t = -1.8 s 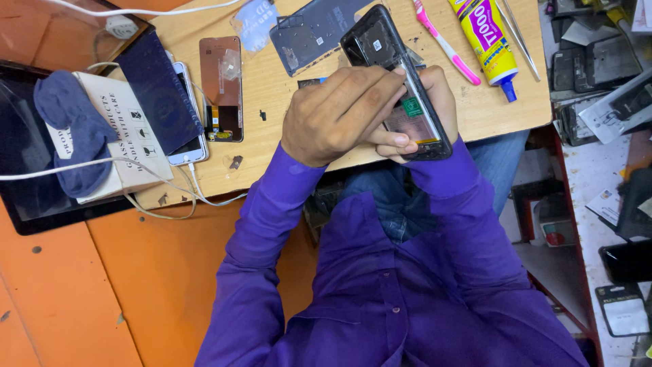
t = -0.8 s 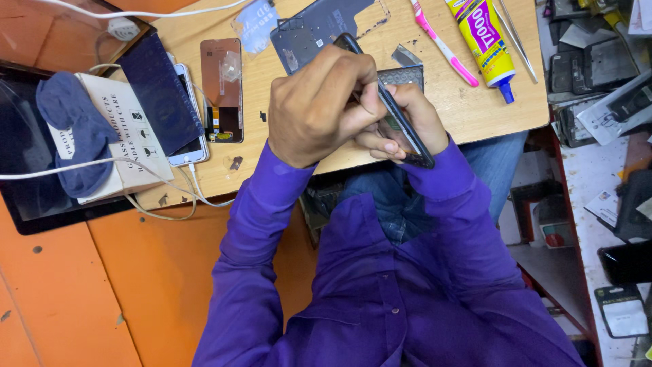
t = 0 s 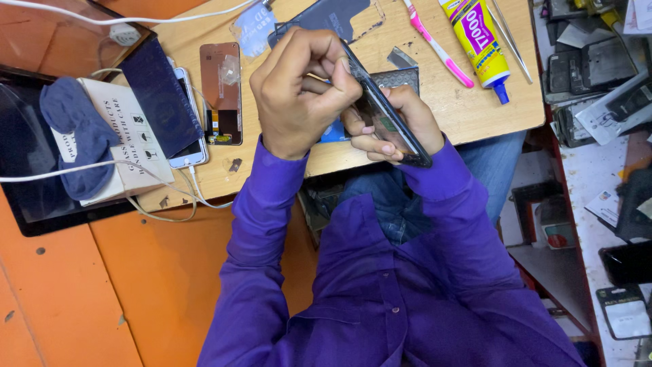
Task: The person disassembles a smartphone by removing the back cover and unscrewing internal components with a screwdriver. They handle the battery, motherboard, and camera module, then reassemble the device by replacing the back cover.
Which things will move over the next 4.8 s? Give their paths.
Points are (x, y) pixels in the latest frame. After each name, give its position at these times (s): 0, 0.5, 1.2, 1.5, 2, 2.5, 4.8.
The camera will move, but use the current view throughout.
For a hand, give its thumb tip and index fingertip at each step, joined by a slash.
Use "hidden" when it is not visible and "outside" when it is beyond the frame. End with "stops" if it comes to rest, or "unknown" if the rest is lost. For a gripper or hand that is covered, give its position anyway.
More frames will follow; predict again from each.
black smartphone with open back: (379, 104) (385, 96) (374, 97) (357, 85) (361, 110) (370, 117) (377, 118)
left hand: (346, 63)/(336, 52) (250, 92)/(244, 68) (329, 214)/(331, 205) (317, 206)/(312, 198) (325, 147)/(303, 123) (328, 145)/(308, 105) outside
right hand: (380, 90)/(361, 121) (396, 83)/(324, 97) (365, 118)/(368, 66) (370, 114)/(348, 88) (356, 145)/(341, 118) (366, 145)/(363, 99) (417, 26)/outside

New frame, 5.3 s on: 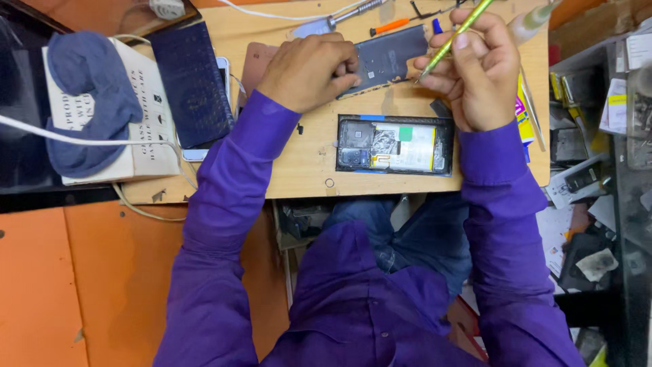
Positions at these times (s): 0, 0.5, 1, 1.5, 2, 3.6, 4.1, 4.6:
yellow-green precision screwdriver: (455, 37) (456, 38) (475, 43) (475, 56) (456, 60) (383, 92) (370, 109) (378, 96)
left hand: (354, 81)/(347, 69) (357, 66)/(350, 54) (394, 77)/(387, 65) (394, 79)/(384, 67) (388, 78)/(380, 69) (361, 141)/(352, 118) (354, 87)/(341, 78) (355, 64)/(349, 55)
right hand: (461, 39)/(460, 21) (455, 41)/(494, 0) (434, 62)/(557, 27) (432, 65)/(553, 29) (428, 72)/(538, 34) (371, 112)/(391, 61) (373, 120)/(375, 90) (372, 112)/(377, 67)

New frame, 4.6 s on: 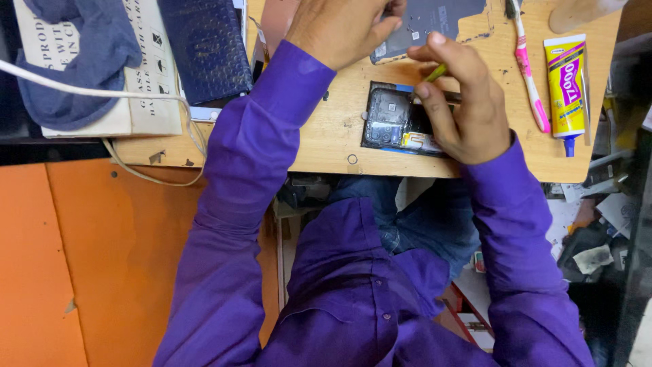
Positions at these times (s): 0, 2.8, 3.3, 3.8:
right hand: (420, 90)/(447, 35) (414, 93)/(421, 47) (415, 92)/(424, 45) (414, 92)/(424, 51)

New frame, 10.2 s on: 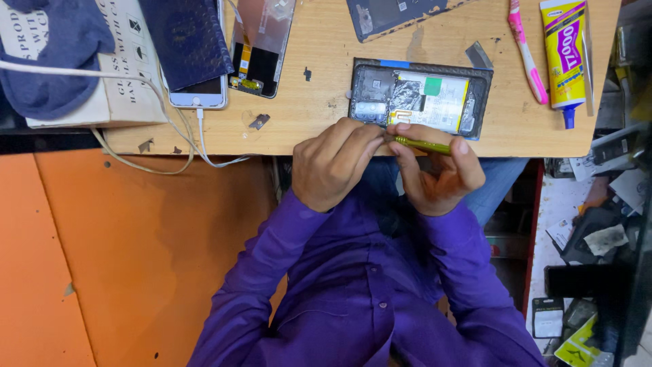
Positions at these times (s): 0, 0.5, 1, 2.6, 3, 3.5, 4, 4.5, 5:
black smartphone with open back: (419, 100) (423, 95) (434, 87) (459, 80) stops
yellow-green precision screwdriver: (426, 146) (477, 75) (458, 99) hidden hidden outside outside (504, 7) (545, 6)
black and blue screen assembly pack: (421, 98) (427, 92) (436, 82) (463, 78) stops
left hand: (381, 140)/(376, 130) (385, 132)/(371, 95) (393, 124)/(379, 88) outside outside outside outside outside outside
right hand: (395, 144)/(458, 145) (438, 93)/(541, 54) (430, 107)/(507, 67) (419, 112)/(440, 76) (412, 116)/(446, 80) outside outside (468, 5)/(473, 8) (533, 11)/(511, 31)

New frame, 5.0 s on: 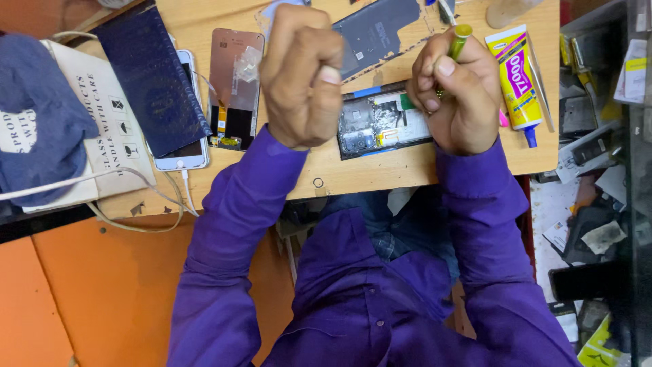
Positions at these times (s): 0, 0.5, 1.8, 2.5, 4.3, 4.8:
yellow-green precision screwdriver: (453, 56) (487, 56) (548, 56) (537, 61) (495, 57) (481, 58)
left hand: (334, 68)/(332, 61) (385, 143)/(388, 121) (456, 86)/(451, 74) (449, 76)/(443, 67) unknown
right hand: (445, 62)/(434, 77) (464, 74)/(456, 80) (499, 67)/(646, 45) (494, 64)/(621, 56) (458, 70)/(538, 40) (452, 73)/(519, 41)

